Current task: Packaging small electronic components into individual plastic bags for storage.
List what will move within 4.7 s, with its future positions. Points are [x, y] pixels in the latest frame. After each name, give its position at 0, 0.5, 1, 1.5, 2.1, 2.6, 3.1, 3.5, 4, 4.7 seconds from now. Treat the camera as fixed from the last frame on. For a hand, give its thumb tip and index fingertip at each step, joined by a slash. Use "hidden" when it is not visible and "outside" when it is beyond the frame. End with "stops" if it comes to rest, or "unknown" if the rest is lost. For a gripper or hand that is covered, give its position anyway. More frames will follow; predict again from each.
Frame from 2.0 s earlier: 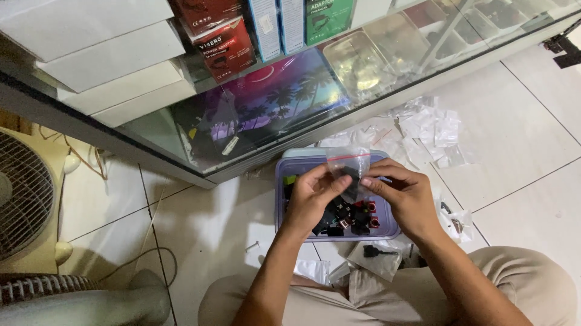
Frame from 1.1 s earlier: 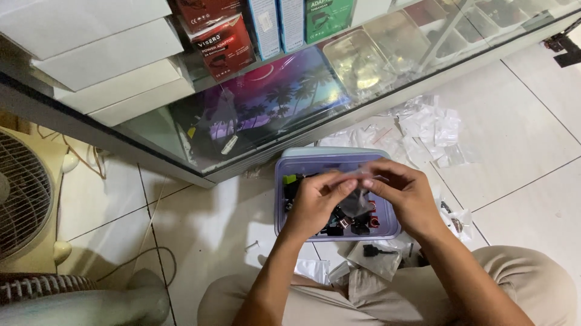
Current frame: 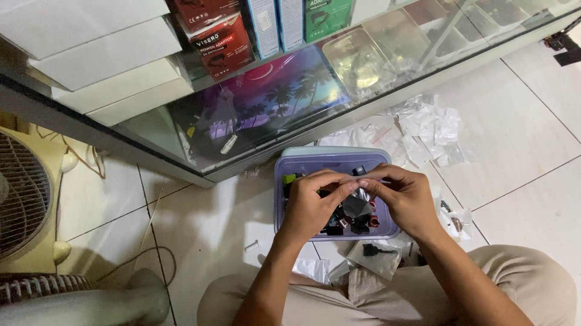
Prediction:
small zip bag containing a black component: [356, 200] [351, 202] [345, 202] [346, 202] [344, 203] [342, 203] [343, 201] [344, 202] [346, 192] [347, 192]
left hand: [354, 179]/[355, 177] [343, 174]/[348, 178] [342, 178]/[345, 177] [342, 180]/[346, 176] [341, 183]/[343, 177] [340, 183]/[342, 177] [340, 182]/[342, 177] [341, 184]/[343, 179] [340, 183]/[341, 176] [338, 180]/[338, 179]
right hand: [360, 180]/[359, 179] [362, 181]/[361, 179] [353, 185]/[354, 181] [351, 189]/[352, 183] [351, 189]/[352, 187] [349, 191]/[351, 186] [349, 190]/[349, 186] [349, 191]/[350, 193] [351, 186]/[352, 185] [344, 192]/[346, 187]

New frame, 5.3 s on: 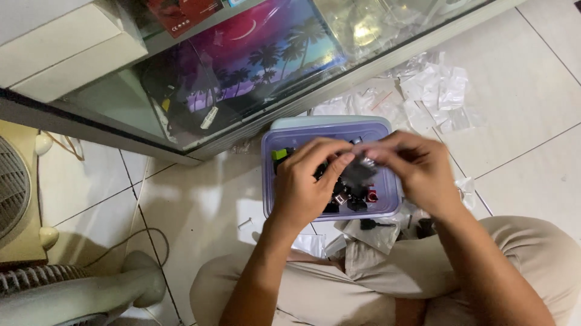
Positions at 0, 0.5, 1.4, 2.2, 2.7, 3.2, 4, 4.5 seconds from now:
small zip bag containing a black component: [361, 166] [441, 214] [426, 227] stops
small clear zip bag with red seal: hidden hidden hidden [316, 197] [320, 143] [325, 146] [329, 156] [326, 155]
left hand: [349, 152]/[353, 149] [279, 138]/[282, 134] [260, 128]/[262, 127] [317, 173]/[320, 170] [304, 130]/[290, 124] [330, 157]/[329, 151] [328, 155]/[312, 177] [328, 160]/[312, 180]
right hand: [365, 153]/[363, 153] [451, 196]/[445, 199] [398, 126]/[405, 102] [333, 176]/[325, 178] [336, 155]/[336, 153] [342, 158]/[342, 159] [343, 161]/[346, 158] [334, 171]/[333, 180]

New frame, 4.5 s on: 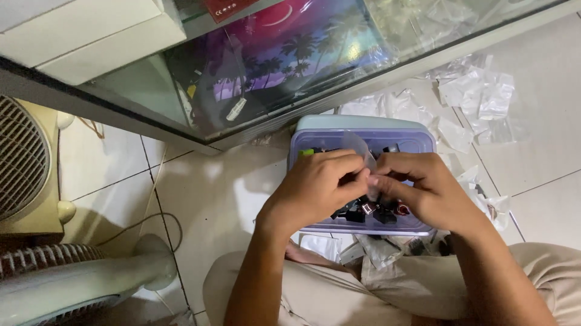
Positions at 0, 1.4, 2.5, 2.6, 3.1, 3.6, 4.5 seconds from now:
small clear zip bag with red seal: [361, 161] [333, 139] [324, 139] [323, 139] [355, 163] [363, 163] [380, 163]
black plug adapter component: hidden hidden [349, 158] [360, 154] [396, 159] [396, 157] [381, 163]
left hand: [365, 168]/[343, 188] [348, 163]/[332, 106] [335, 161]/[324, 112] [335, 162]/[320, 111] [375, 190]/[371, 131] [377, 180]/[374, 134] [388, 175]/[391, 138]
right hand: [368, 180]/[366, 189] [395, 182]/[381, 154] [357, 174]/[337, 148] [372, 168]/[361, 150] [416, 183]/[413, 146] [406, 177]/[409, 150] [394, 168]/[387, 138]

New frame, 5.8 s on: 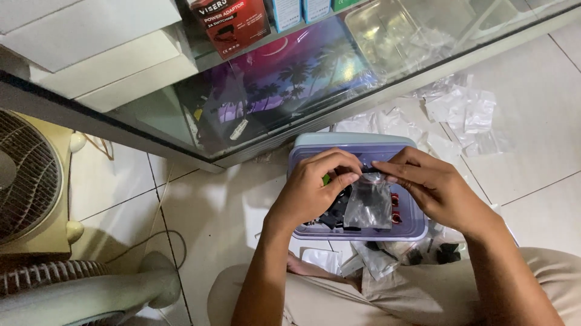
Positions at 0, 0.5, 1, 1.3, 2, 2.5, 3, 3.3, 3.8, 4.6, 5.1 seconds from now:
small clear zip bag with red seal: [368, 199] [359, 196] [378, 211] [378, 208] [392, 187] [381, 173] [379, 165] [372, 157] [372, 162] [373, 168] [372, 184]
black plug adapter component: [368, 197] [359, 194] [379, 210] [379, 208] [378, 187] [377, 173] [374, 166] [367, 158] [370, 164] [364, 169] [371, 190]
left hand: [355, 174]/[359, 174] [351, 168]/[355, 168] [370, 188]/[374, 188] [370, 187]/[374, 188] [379, 204]/[390, 197] [364, 169]/[364, 147] [348, 153]/[360, 143] [340, 146]/[345, 139] [375, 175]/[374, 147] [378, 180]/[378, 148] [368, 169]/[368, 166]
right hand: [397, 181]/[373, 162] [379, 186]/[376, 168] [399, 201]/[377, 191] [395, 197]/[381, 189] [394, 176]/[383, 176] [407, 178]/[401, 152] [407, 167]/[428, 158] [411, 160]/[398, 153] [401, 165]/[399, 159] [394, 187]/[404, 162] [385, 176]/[383, 168]

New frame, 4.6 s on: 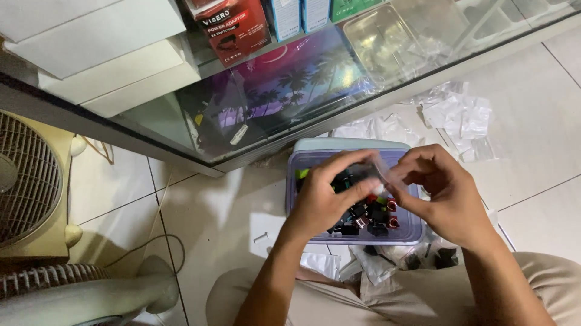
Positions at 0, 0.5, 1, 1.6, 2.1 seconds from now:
small clear zip bag with red seal: [370, 172] [370, 188] [365, 189] [366, 193] [361, 184]
black plug adapter component: [362, 173] [369, 194] [364, 196] [365, 200] [359, 191]
left hand: [375, 184]/[376, 153] [366, 173]/[366, 170] [353, 174]/[357, 166] [365, 177]/[365, 177] [354, 169]/[353, 169]
right hand: [391, 191]/[401, 166] [382, 181]/[380, 172] [373, 178]/[372, 177] [371, 187]/[367, 181] [373, 181]/[373, 174]

